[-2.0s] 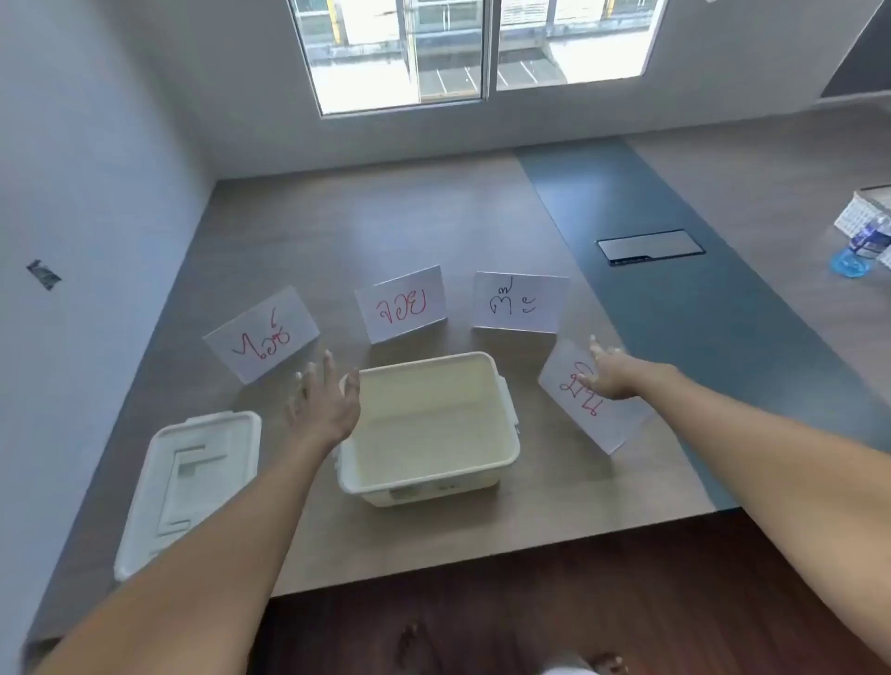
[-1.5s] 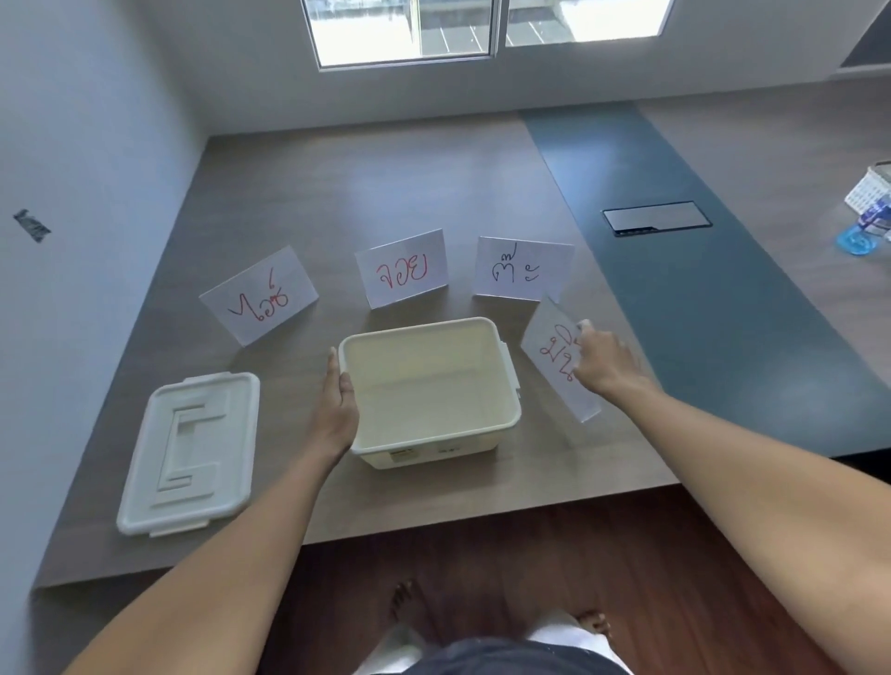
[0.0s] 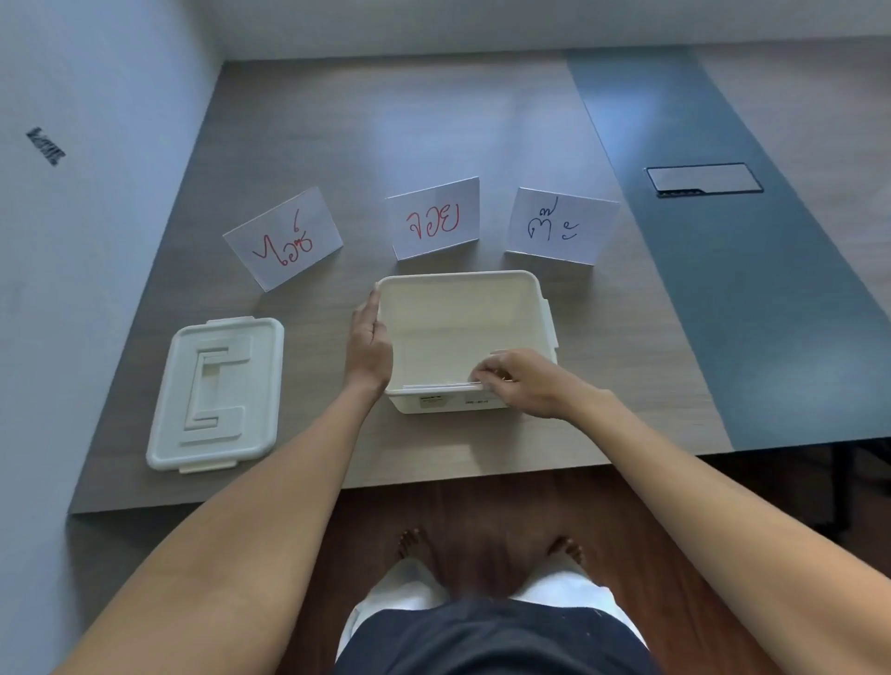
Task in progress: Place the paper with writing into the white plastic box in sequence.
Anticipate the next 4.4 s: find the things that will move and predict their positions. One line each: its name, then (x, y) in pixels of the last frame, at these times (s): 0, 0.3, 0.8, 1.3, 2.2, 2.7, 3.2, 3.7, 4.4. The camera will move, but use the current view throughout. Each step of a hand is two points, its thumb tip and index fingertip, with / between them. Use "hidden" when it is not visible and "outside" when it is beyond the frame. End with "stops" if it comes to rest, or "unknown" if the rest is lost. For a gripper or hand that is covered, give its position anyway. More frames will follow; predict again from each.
white card with black writing ต๊ะ: (560, 227) (560, 227) (560, 227) (550, 231) (459, 348) (471, 373) stops
white card with red writing จอย: (434, 218) (434, 218) (434, 218) (434, 218) (434, 218) (434, 218) (434, 218) (437, 230) (455, 275)
right hand: (481, 373)/(473, 381) (508, 257)/(499, 264) (562, 226)/(579, 191) (590, 230)/(579, 228) (501, 330)/(479, 327) (471, 315)/(462, 323) (440, 201)/(431, 172) (459, 209)/(446, 212) (477, 258)/(462, 244)

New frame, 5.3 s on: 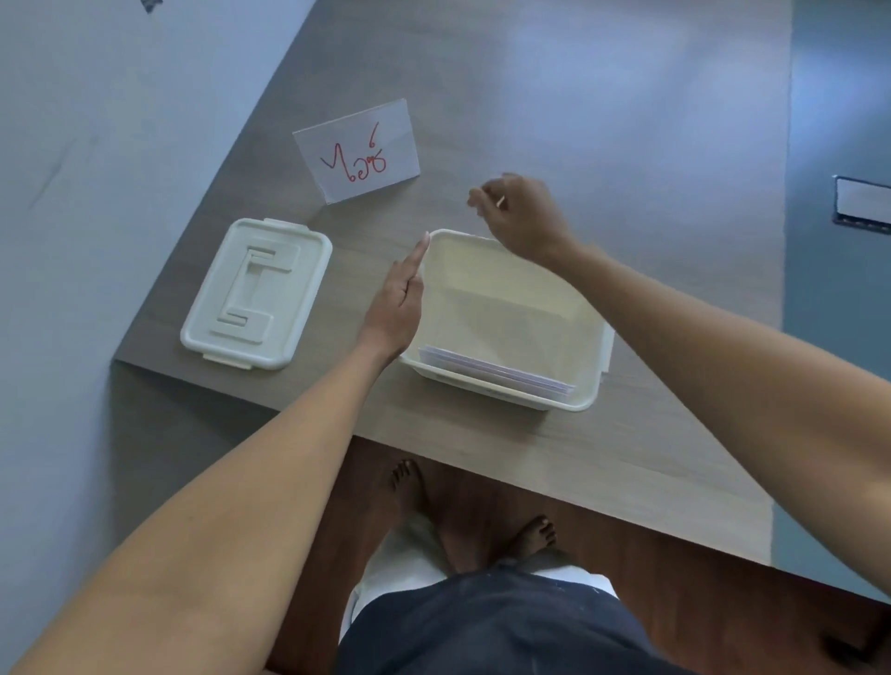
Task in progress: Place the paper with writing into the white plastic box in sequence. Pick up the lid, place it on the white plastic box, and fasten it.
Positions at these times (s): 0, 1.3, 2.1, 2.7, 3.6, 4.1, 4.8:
white card with red writing ไอซ์: (359, 150) (418, 169) (512, 224) (494, 359) (518, 359) stops
white plastic lid with handle: (258, 292) (258, 292) (258, 292) (258, 292) (258, 292) (251, 294) (282, 263)
left hand: (414, 275)/(427, 237) (417, 277)/(429, 235) (414, 277)/(428, 236) (412, 276)/(426, 238) (228, 296)/(196, 258) (209, 349)/(174, 349) (183, 306)/(180, 303)
right hand: (479, 191)/(480, 213) (453, 152)/(445, 149) (564, 230)/(557, 213) (519, 378)/(506, 368) (308, 251)/(316, 212) (270, 256)/(290, 222) (348, 209)/(361, 229)

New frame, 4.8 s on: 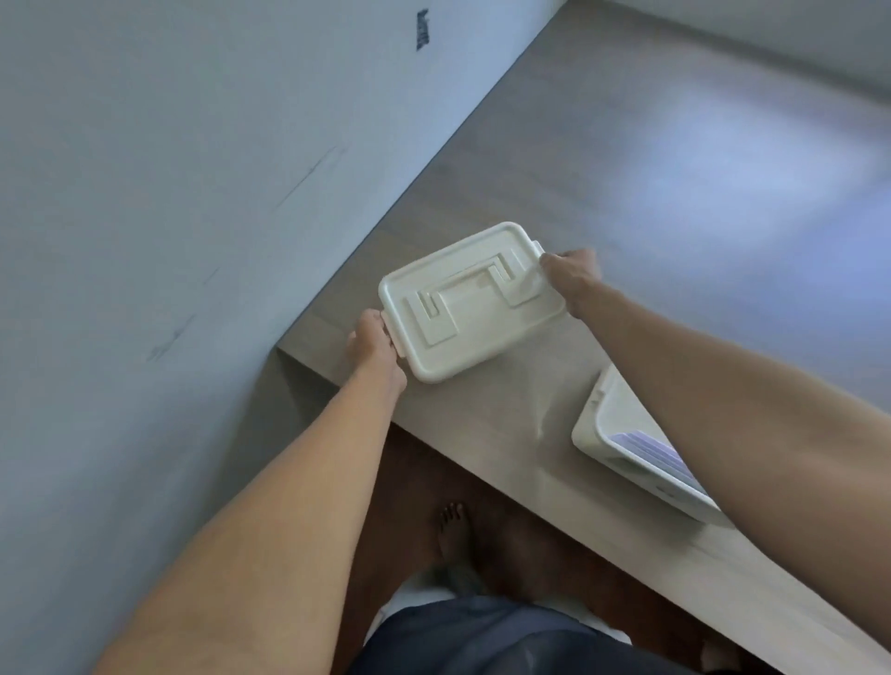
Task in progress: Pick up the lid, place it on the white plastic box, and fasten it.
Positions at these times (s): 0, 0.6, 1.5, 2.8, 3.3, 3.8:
white plastic lid with handle: (471, 301) (709, 330) (705, 420) (699, 393) (711, 326) (717, 321)
white plastic box: (675, 452) (675, 452) (675, 452) (694, 407) (700, 343) (704, 339)
left hand: (386, 323)/(389, 321) (601, 307)/(596, 281) (627, 379)/(628, 348) (642, 341)/(610, 319) (651, 269)/(641, 290) (588, 432)/(575, 383)
right hand: (545, 264)/(547, 285) (849, 332)/(876, 382) (839, 465)/(838, 489) (848, 430)/(868, 422) (879, 347)/(830, 361) (704, 493)/(737, 471)

